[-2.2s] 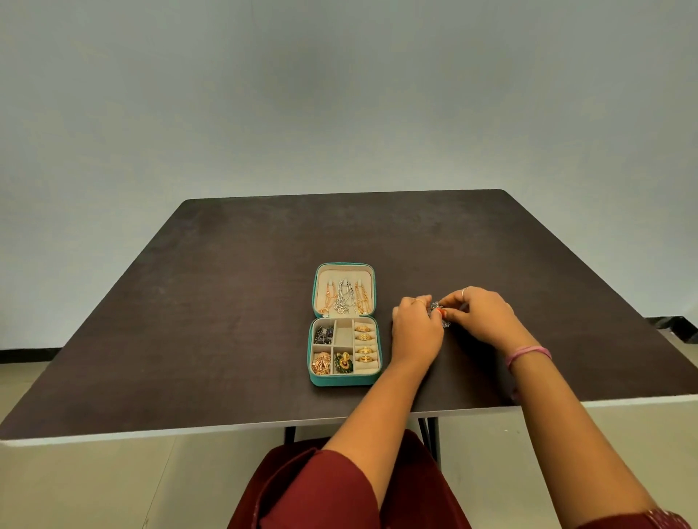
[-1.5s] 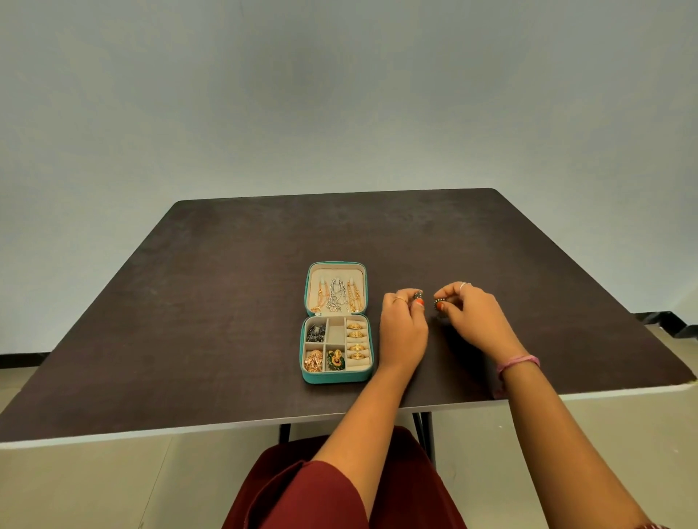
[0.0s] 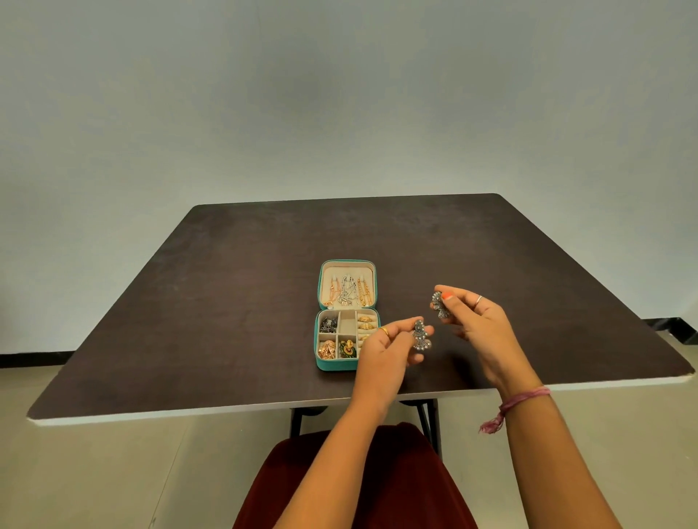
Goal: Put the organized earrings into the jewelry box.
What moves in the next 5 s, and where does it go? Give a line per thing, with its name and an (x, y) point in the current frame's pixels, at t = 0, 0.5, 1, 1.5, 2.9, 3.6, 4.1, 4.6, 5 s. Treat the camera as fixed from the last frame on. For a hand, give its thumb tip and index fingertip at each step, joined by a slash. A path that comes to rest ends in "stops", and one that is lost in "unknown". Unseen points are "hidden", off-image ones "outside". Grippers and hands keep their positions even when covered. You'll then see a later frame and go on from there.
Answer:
silver fan-shaped earring: (421, 337) (390, 331) (343, 313) (344, 325) (347, 323) hidden hidden hidden hidden
silver fan-shaped earring: (441, 307) (420, 314) (405, 313) (402, 312) (374, 309) (346, 325) stops
left hand: (410, 331)/(424, 318) (382, 321)/(397, 313) (336, 305)/(339, 296) (343, 314)/(346, 312) (290, 287)/(284, 295) (290, 294)/(284, 303) stops
right hand: (446, 295)/(435, 286) (428, 306)/(423, 303) (413, 303)/(404, 299) (410, 302)/(401, 297) (377, 299)/(370, 295) (342, 309)/(338, 312) (340, 310)/(342, 309) (342, 308)/(340, 306) (398, 286)/(401, 279)

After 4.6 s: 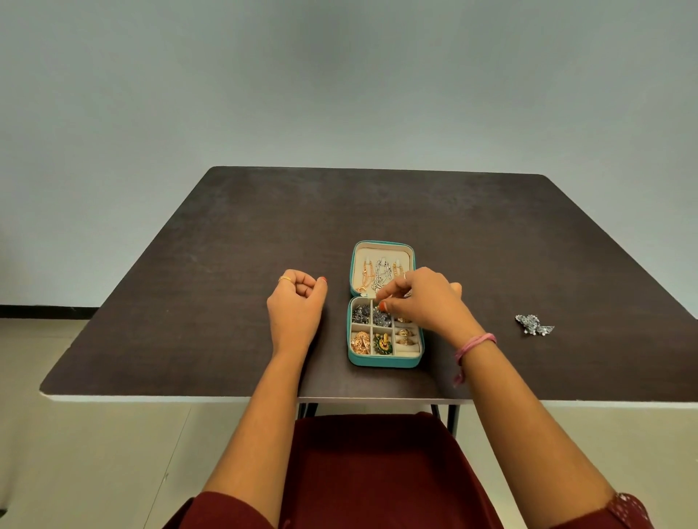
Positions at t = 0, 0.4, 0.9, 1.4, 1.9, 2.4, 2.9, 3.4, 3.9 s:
silver crystal drop earring: (527, 323) (527, 323) (527, 323) (527, 323) (527, 328) (531, 332) (529, 328) (506, 302) (495, 274)
silver crystal drop earring: (542, 329) (542, 329) (542, 329) (542, 329) (540, 329) (556, 323) (561, 324) (554, 329) (546, 307)
left hand: (321, 275)/(314, 286) (319, 273)/(312, 284) (362, 243)/(354, 253) (502, 283)/(491, 288) (525, 332)/(533, 308) (529, 329)/(532, 307) (531, 325)/(524, 295) (526, 315)/(516, 285) (505, 278)/(501, 261)
right hand: (379, 298)/(376, 295) (447, 280)/(451, 273) (548, 283)/(552, 278) (555, 310)/(550, 306) (541, 315)/(533, 314) (574, 307)/(566, 301) (583, 311)/(579, 295) (559, 316)/(559, 297) (555, 287)/(550, 272)

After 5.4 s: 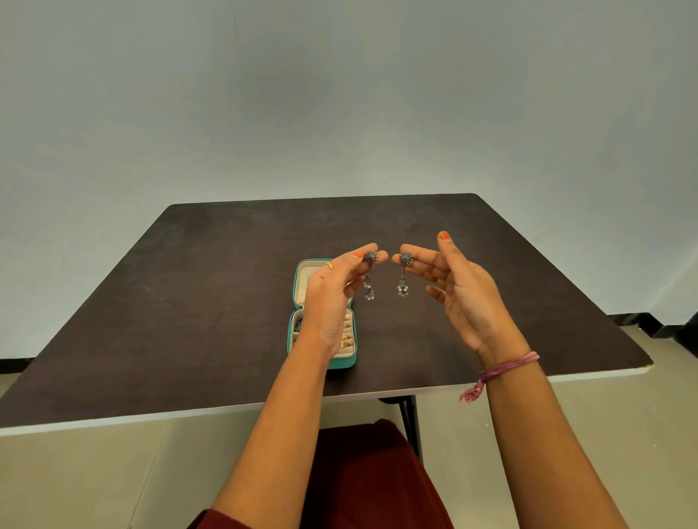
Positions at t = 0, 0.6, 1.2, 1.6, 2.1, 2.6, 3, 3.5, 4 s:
silver crystal drop earring: (370, 275) (330, 281) (318, 303) (315, 310) (318, 313) (319, 315) (321, 321) hidden hidden
silver crystal drop earring: (405, 275) (367, 278) (342, 277) (337, 276) (333, 290) (331, 294) (326, 300) (317, 310) (319, 319)
left hand: (356, 252)/(378, 245) (315, 264)/(340, 258) (302, 299)/(323, 282) (305, 303)/(319, 289) (316, 296)/(317, 298) (320, 299)/(319, 298) (317, 302)/(318, 310) (282, 291)/(290, 291) (271, 292)/(279, 291)
right hand: (438, 234)/(399, 252) (408, 233)/(367, 253) (375, 238)/(339, 257) (366, 239)/(335, 258) (336, 275)/(330, 267) (337, 278)/(330, 269) (332, 283)/(325, 275) (321, 297)/(314, 290) (322, 302)/(318, 305)

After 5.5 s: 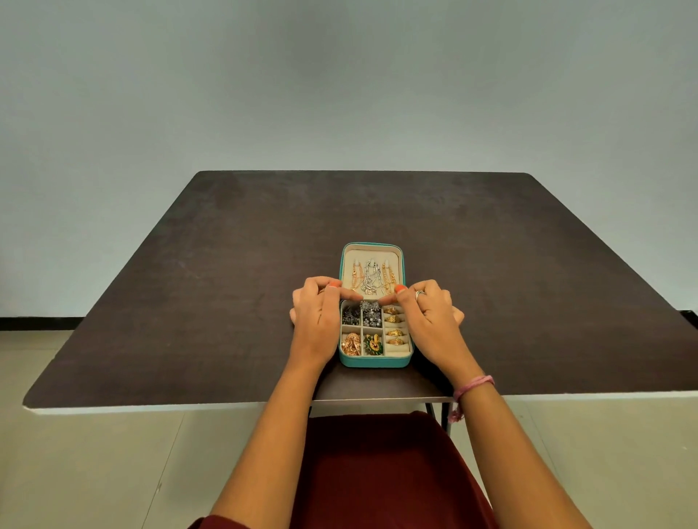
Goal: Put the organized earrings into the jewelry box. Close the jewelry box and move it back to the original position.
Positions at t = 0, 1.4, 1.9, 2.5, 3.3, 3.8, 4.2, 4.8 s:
left hand: (330, 286)/(362, 300) (316, 282)/(352, 286) (289, 270)/(306, 270) (314, 263)/(330, 253) (338, 256)/(348, 244) (343, 249)/(351, 241) (343, 255)/(349, 252) (341, 278)/(345, 266)
right hand: (400, 284)/(378, 302) (402, 286)/(380, 301) (431, 264)/(430, 258) (423, 252)/(400, 253) (425, 249)/(405, 244) (420, 246)/(407, 238) (421, 251)/(409, 240) (423, 274)/(412, 261)

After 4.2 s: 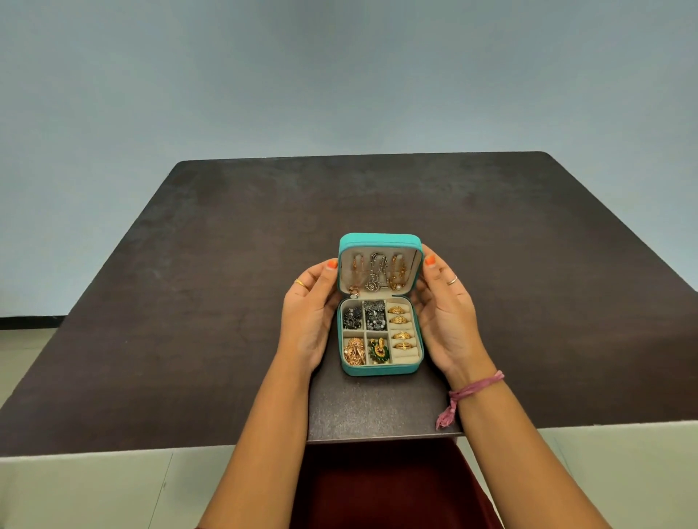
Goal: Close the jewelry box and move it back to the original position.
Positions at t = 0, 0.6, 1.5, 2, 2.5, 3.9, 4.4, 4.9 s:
teal jewelry box: (380, 308) (380, 321) stops
left hand: (335, 266)/(343, 262) (333, 295)/(338, 281) (330, 313)/(343, 270) (330, 294)/(366, 289) (313, 308)/(333, 296) (327, 348)/(339, 342) (357, 333)/(336, 302) (356, 335)/(335, 302)
right hand: (427, 260)/(413, 247) (429, 289)/(416, 274) (423, 315)/(412, 292) (399, 300)/(394, 276) (398, 306)/(397, 278) (404, 354)/(422, 343) (370, 386)/(381, 383) (435, 350)/(436, 356)

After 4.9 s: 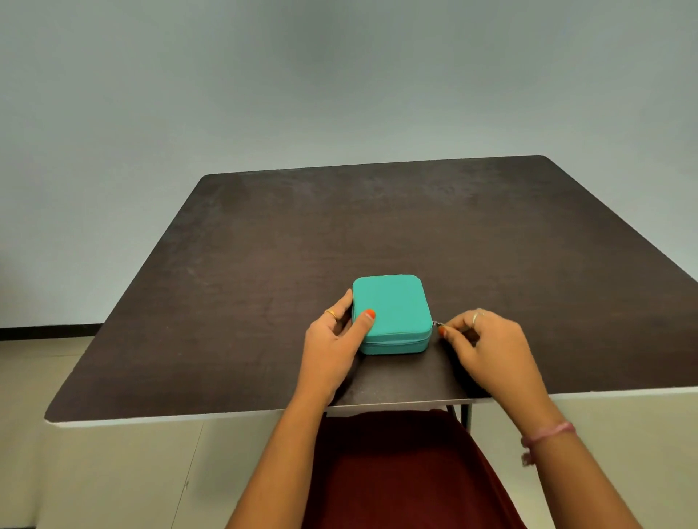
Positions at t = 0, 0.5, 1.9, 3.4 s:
teal jewelry box: (392, 313) (392, 313) (369, 306) (174, 245)
left hand: (371, 313)/(351, 287) (371, 314)/(352, 287) (327, 317)/(337, 295) (131, 252)/(148, 242)
right hand: (443, 328)/(443, 334) (415, 280)/(409, 283) (410, 336)/(402, 293) (206, 270)/(205, 238)

